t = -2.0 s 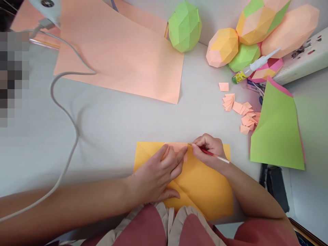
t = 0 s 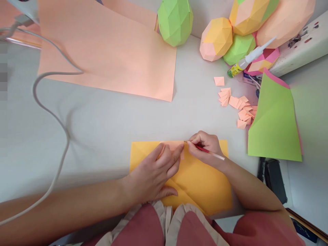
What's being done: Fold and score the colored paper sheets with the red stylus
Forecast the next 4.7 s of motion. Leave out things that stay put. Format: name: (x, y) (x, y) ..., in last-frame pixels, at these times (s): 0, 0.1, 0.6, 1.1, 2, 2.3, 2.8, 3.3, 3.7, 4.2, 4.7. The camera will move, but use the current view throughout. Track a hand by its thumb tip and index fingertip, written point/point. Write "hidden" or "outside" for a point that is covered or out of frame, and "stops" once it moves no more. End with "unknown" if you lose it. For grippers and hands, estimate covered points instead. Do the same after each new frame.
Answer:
red and white stylus: (206, 150) (206, 150) (212, 137) (233, 122) (210, 140) (210, 137) (212, 132) (216, 133) (170, 188) (163, 190) (161, 192)
small peach paper piece: (172, 147) (172, 147) (173, 148) (176, 149) (178, 148) (185, 179) (164, 185) (163, 180) (155, 177) (146, 180) (143, 182)
yellow paper sheet: (183, 176) (183, 176) (183, 176) (183, 176) (185, 163) (186, 156) (189, 150) (188, 146) (193, 149) (190, 142) (190, 142)
left hand: (176, 192)/(181, 156) (176, 192)/(181, 155) (178, 188)/(180, 156) (177, 167)/(179, 157) (175, 159)/(178, 154) (175, 198)/(182, 187) (155, 189)/(164, 186) (153, 181)/(162, 173) (145, 166)/(155, 161) (138, 172)/(152, 164) (141, 176)/(154, 159)
right hand: (187, 145)/(195, 148) (188, 145)/(196, 148) (200, 129)/(202, 130) (231, 114)/(219, 109) (214, 137)/(204, 136) (212, 135)/(203, 134) (214, 130)/(204, 130) (214, 129)/(207, 129) (160, 192)/(154, 184) (157, 183)/(142, 192) (149, 189)/(138, 191)

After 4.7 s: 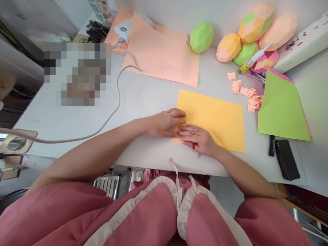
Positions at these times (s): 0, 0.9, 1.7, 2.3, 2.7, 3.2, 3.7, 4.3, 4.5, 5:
red and white stylus: (194, 142) (193, 142) (193, 141) (192, 141) (192, 140) (192, 141) (194, 141) (200, 140) stops
left hand: (178, 134)/(186, 125) (177, 136)/(182, 127) (176, 137)/(175, 131) (176, 137)/(174, 132) (174, 138)/(174, 132) (174, 137)/(174, 132) (172, 137)/(174, 132) (173, 138)/(174, 132) (173, 139)/(172, 131) (173, 136)/(173, 132)
right hand: (185, 141)/(178, 140) (185, 140)/(177, 141) (185, 139)/(178, 139) (186, 138)/(178, 140) (185, 138)/(179, 141) (185, 139)/(179, 141) (186, 139)/(181, 142) (190, 140)/(188, 143) stops

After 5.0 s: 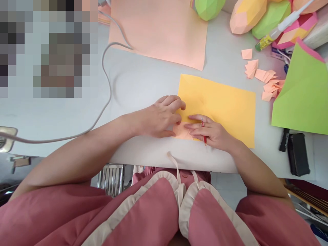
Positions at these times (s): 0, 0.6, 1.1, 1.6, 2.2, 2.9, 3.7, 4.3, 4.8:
red and white stylus: (204, 135) (204, 135) (231, 140) (216, 151) (215, 150) (215, 150) (215, 150) (225, 126) (225, 121)
small peach paper piece: (183, 131) (187, 133) (189, 129) (189, 130) (189, 130) (189, 130) (190, 130) (188, 123) (198, 119)
left hand: (174, 130)/(174, 126) (182, 134)/(178, 137) (181, 132)/(190, 136) (180, 132)/(189, 136) (180, 135)/(190, 137) (181, 138)/(189, 137) (178, 131)/(190, 136) (183, 126)/(185, 127) (189, 125)/(198, 121)
right hand: (195, 134)/(189, 137) (194, 134)/(190, 138) (223, 132)/(208, 141) (202, 144)/(207, 147) (202, 143)/(206, 147) (202, 144)/(207, 148) (202, 144)/(207, 148) (214, 122)/(208, 121) (214, 117)/(206, 114)

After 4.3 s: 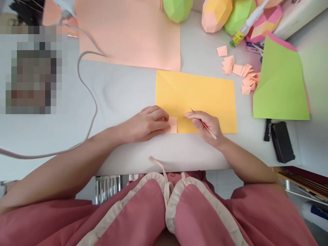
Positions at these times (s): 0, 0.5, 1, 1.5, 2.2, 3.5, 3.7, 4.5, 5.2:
red and white stylus: (204, 124) (203, 119) (212, 128) (202, 136) (203, 135) (202, 129) stops
small peach paper piece: (170, 124) (180, 119) (185, 124) stops
left hand: (165, 128)/(168, 129) (171, 126)/(180, 121) (178, 118)/(184, 116) (179, 116)/(178, 118) (179, 119)/(177, 118) (180, 118)/(179, 120) (180, 119)/(179, 120) (180, 120)/(178, 122) (179, 124)/(178, 124)
right hand: (192, 122)/(188, 121) (192, 117)/(185, 114) (200, 127)/(192, 125) (193, 133)/(188, 135) (193, 134)/(186, 135) (194, 128)/(184, 124) stops

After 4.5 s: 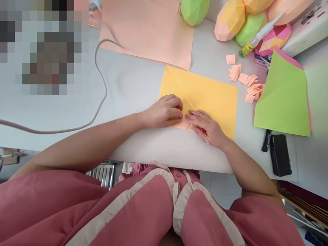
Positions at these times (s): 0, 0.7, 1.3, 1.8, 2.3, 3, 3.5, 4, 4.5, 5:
red and white stylus: (201, 128) (202, 129) (202, 127) (201, 126) (200, 126) (201, 126) (203, 125) (203, 126) (204, 125) (209, 125)
small peach paper piece: (183, 122) (184, 122) (186, 122) (186, 121) (185, 121) (186, 121) (188, 122) (188, 122) (189, 123) (191, 122)
left hand: (181, 118)/(179, 120) (180, 121)/(179, 121) (181, 124)/(186, 128) (181, 124)/(186, 129) (181, 125)/(184, 129) (181, 124)/(184, 129) (182, 126)/(185, 132) (181, 126)/(185, 130) (179, 124)/(186, 133) (178, 124)/(191, 133)
right hand: (194, 126)/(186, 122) (193, 127)/(186, 122) (191, 126)/(187, 122) (190, 126)/(187, 120) (190, 126)/(187, 120) (190, 126)/(187, 120) (192, 126)/(189, 121) (192, 126)/(189, 122) (193, 128)/(189, 121) (198, 128)/(195, 122)

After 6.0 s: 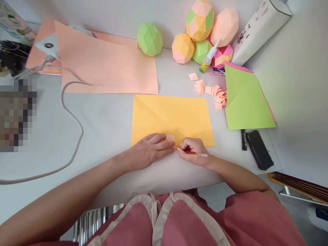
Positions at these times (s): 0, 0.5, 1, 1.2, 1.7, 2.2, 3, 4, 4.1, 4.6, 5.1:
red and white stylus: (193, 152) (192, 153) (192, 152) (192, 152) (199, 138) (209, 119) (206, 120) (225, 123) (229, 124) (274, 128) (285, 134)
small peach paper piece: (170, 139) (170, 139) (169, 139) (170, 139) (169, 141) (164, 138) (153, 124) (149, 118) (148, 117) stops
yellow paper sheet: (172, 121) (172, 121) (172, 121) (172, 121) (172, 121) (175, 120) (174, 121) (179, 123) (180, 125) (244, 97) (256, 100)
left hand: (159, 150)/(175, 150) (160, 150)/(175, 150) (160, 151)/(176, 150) (160, 150)/(175, 150) (159, 148)/(173, 152) (162, 143)/(158, 132) (147, 130)/(149, 119) (146, 125)/(147, 116) (144, 124)/(146, 115) (143, 122)/(142, 109) (143, 123)/(143, 110)
right hand: (179, 150)/(185, 153) (178, 150)/(185, 153) (178, 150)/(184, 153) (178, 150)/(184, 153) (186, 133)/(190, 135) (200, 119)/(204, 109) (201, 120)/(205, 114) (212, 124)/(223, 123) (216, 123)/(227, 123) (274, 116)/(276, 125) (286, 121)/(293, 130)

